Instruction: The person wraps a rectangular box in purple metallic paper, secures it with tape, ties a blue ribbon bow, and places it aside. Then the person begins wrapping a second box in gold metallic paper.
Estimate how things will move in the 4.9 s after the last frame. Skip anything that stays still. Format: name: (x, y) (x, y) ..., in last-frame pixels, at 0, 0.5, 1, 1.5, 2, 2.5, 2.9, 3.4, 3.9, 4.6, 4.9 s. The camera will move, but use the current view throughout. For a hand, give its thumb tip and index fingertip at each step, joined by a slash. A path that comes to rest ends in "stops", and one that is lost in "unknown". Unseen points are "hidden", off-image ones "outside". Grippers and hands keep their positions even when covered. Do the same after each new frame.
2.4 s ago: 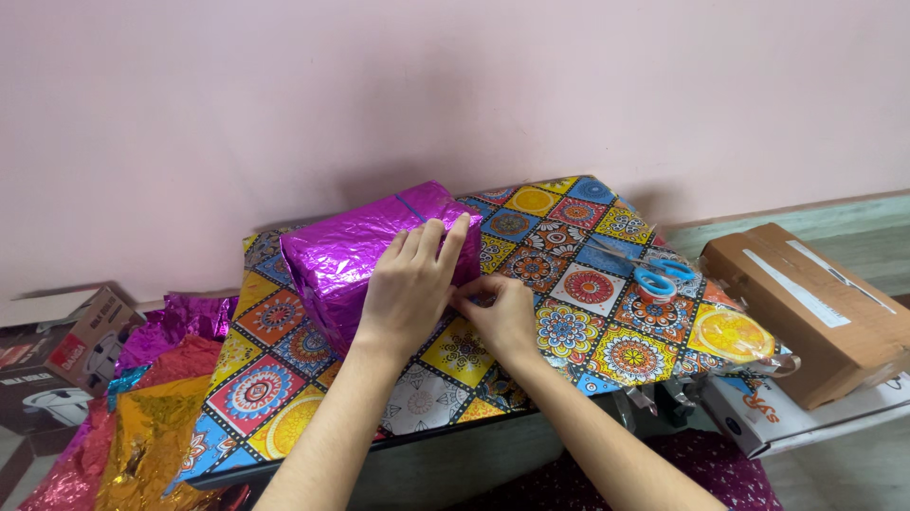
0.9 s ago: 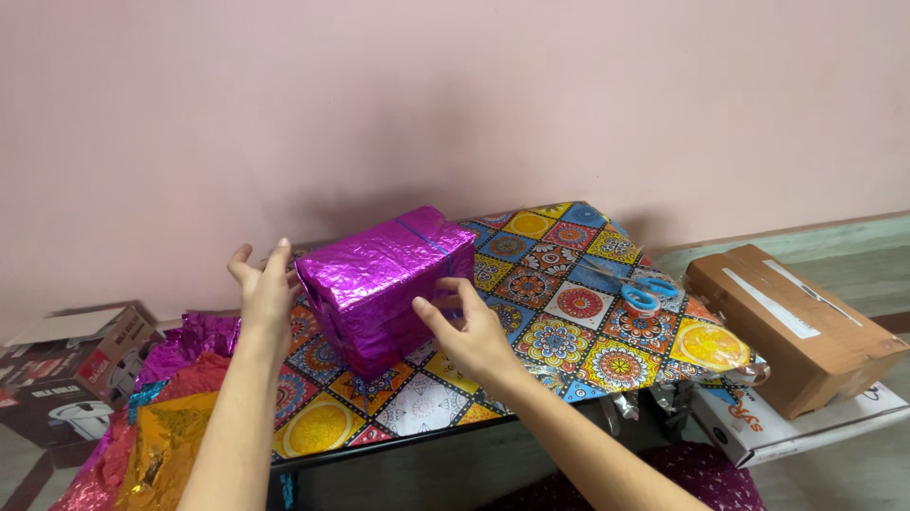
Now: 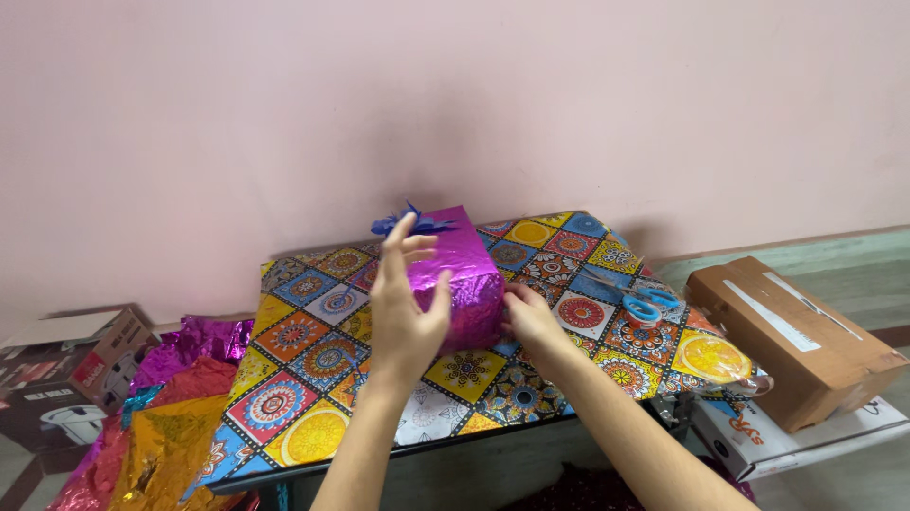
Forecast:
purple foil-wrapped gift box: (455, 277) (441, 284) (439, 289) (439, 289) (439, 289) (437, 279) (437, 280) (439, 273) (444, 267) (441, 269) (438, 272)
left hand: (442, 277)/(409, 220) (368, 276)/(341, 254) (378, 275)/(354, 234) (389, 284)/(373, 233) (416, 307)/(406, 262) (437, 363)/(410, 312) (405, 341)/(371, 297) (423, 326)/(363, 274) (420, 339)/(380, 301) (422, 344)/(384, 292) (391, 334)/(368, 296)
right hand: (506, 294)/(494, 289) (457, 255)/(440, 236) (397, 255)/(408, 251) (398, 253)/(410, 252) (417, 232)/(411, 230) (412, 307)/(412, 283) (424, 326)/(413, 282) (423, 337)/(415, 273) (431, 345)/(422, 264) (441, 347)/(428, 252) (443, 327)/(449, 255)

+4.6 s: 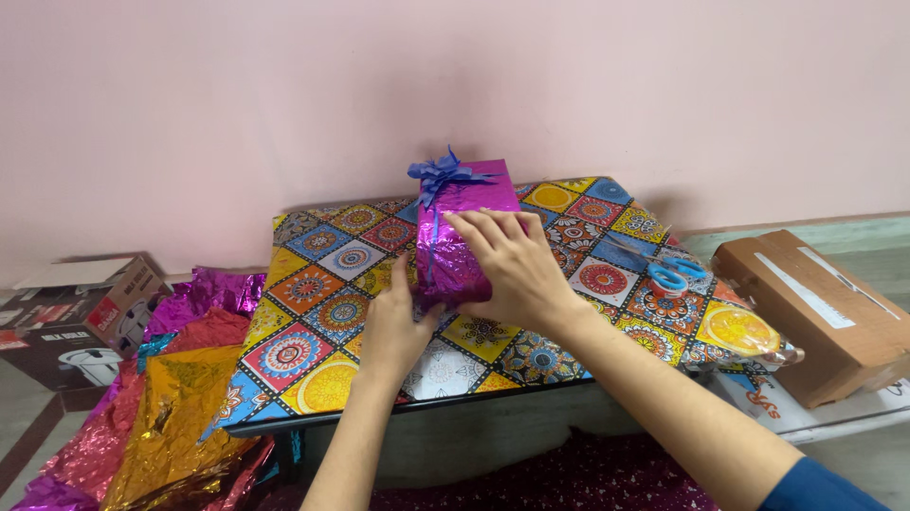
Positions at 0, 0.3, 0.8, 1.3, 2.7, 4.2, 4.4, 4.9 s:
purple foil-wrapped gift box: (464, 230) (463, 233) (467, 217) (467, 217) (462, 230) (469, 228) (470, 227) (447, 216)
blue ribbon bow: (441, 175) (441, 175) (440, 174) (440, 173) (438, 173) (450, 169) (451, 157) (479, 147)
left hand: (439, 307)/(402, 253) (408, 297)/(385, 256) (432, 256)/(434, 246) (436, 255)/(413, 221) (439, 283)/(445, 286) (445, 293)/(427, 254) (436, 284)/(417, 234) (440, 259)/(451, 199)
right hand: (461, 311)/(452, 210) (464, 290)/(475, 215) (450, 258)/(445, 238) (454, 259)/(448, 244) (480, 233)/(488, 195) (484, 241)/(520, 182) (502, 234)/(539, 194) (516, 232)/(528, 226)

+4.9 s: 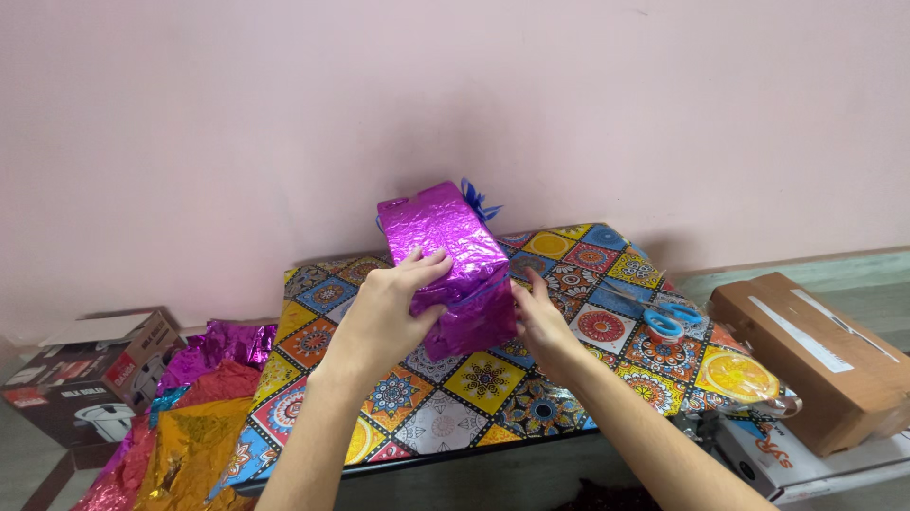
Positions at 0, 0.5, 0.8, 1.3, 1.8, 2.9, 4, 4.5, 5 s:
purple foil-wrapped gift box: (448, 267) (466, 298) (465, 297) (477, 307) (481, 308) (474, 269) stops
left hand: (440, 311)/(450, 254) (463, 305)/(484, 245) (483, 319)/(490, 270) (504, 316)/(502, 303) (500, 285)/(497, 274) (508, 282)/(499, 283) (506, 284)/(500, 279) stops
right hand: (515, 280)/(527, 272) (485, 353)/(496, 307) (500, 361)/(554, 298) (557, 321)/(567, 244) (520, 266)/(511, 246) (507, 251)/(505, 252) (499, 263)/(496, 257) (498, 259)/(501, 259) (489, 261)/(497, 256)

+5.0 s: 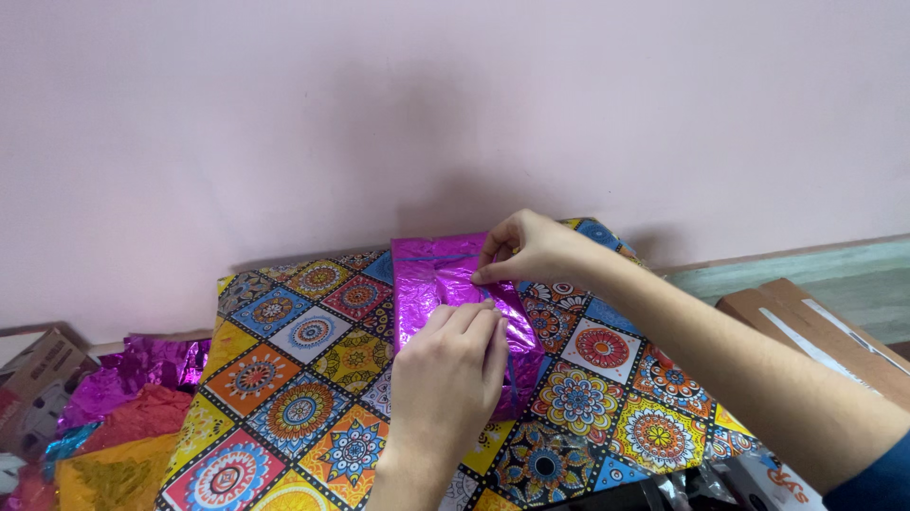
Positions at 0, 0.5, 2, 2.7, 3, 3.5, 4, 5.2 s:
purple foil-wrapped gift box: (462, 301) (470, 326) (447, 283) (431, 275) (414, 277) (401, 285) (416, 265) (439, 267)
blue ribbon bow: hidden hidden (415, 233) (402, 218) (412, 225) (435, 219) (493, 200) hidden
left hand: (502, 329)/(493, 319) (479, 317)/(454, 300) (367, 330)/(370, 304) (367, 335)/(367, 308) (362, 344)/(350, 313) (329, 340)/(351, 316) (351, 340)/(355, 311) (384, 350)/(387, 314)
right hand: (475, 279)/(483, 272) (543, 309)/(535, 297) (482, 305)/(497, 272) (492, 340)/(507, 304) (467, 363)/(519, 298) (439, 396)/(509, 297) (494, 338)/(484, 304) (525, 327)/(487, 335)

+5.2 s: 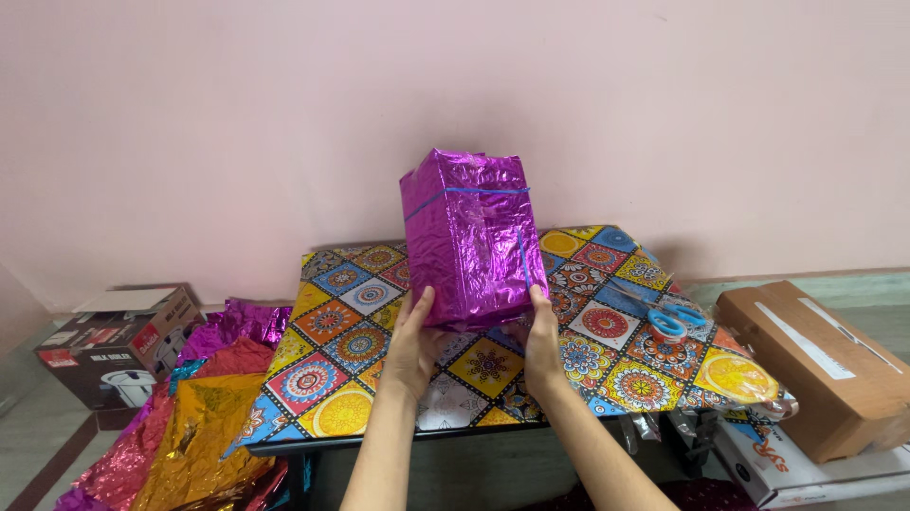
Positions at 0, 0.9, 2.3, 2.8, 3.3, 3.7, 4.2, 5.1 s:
purple foil-wrapped gift box: (473, 238) (479, 240) outside outside outside outside outside outside
blue ribbon bow: hidden (417, 207) outside outside outside outside outside outside
brown cardboard box with white labels: (810, 363) (810, 363) (810, 363) (810, 363) (810, 363) (810, 363) (810, 363) (819, 287)
left hand: (430, 291)/(432, 274) (431, 290)/(422, 273) outside/(865, 323) outside outside/(905, 375) outside/(903, 402) (901, 488)/(869, 480) outside
right hand: (536, 287)/(508, 296) (530, 290)/(503, 293) outside outside/(859, 417) (883, 428)/(830, 400) outside outside (804, 362)/outside

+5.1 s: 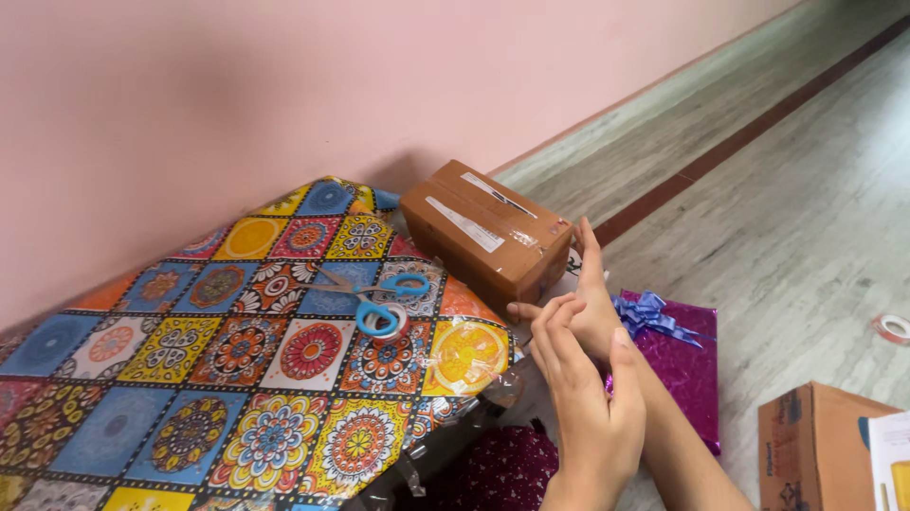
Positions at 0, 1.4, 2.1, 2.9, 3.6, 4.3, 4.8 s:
brown cardboard box with white labels: (488, 234) outside (16, 392) stops
left hand: (623, 338)/(582, 299) outside outside outside outside outside outside
right hand: (513, 310)/(587, 218) (128, 424)/(97, 235) (176, 357)/(141, 275) outside outside outside outside

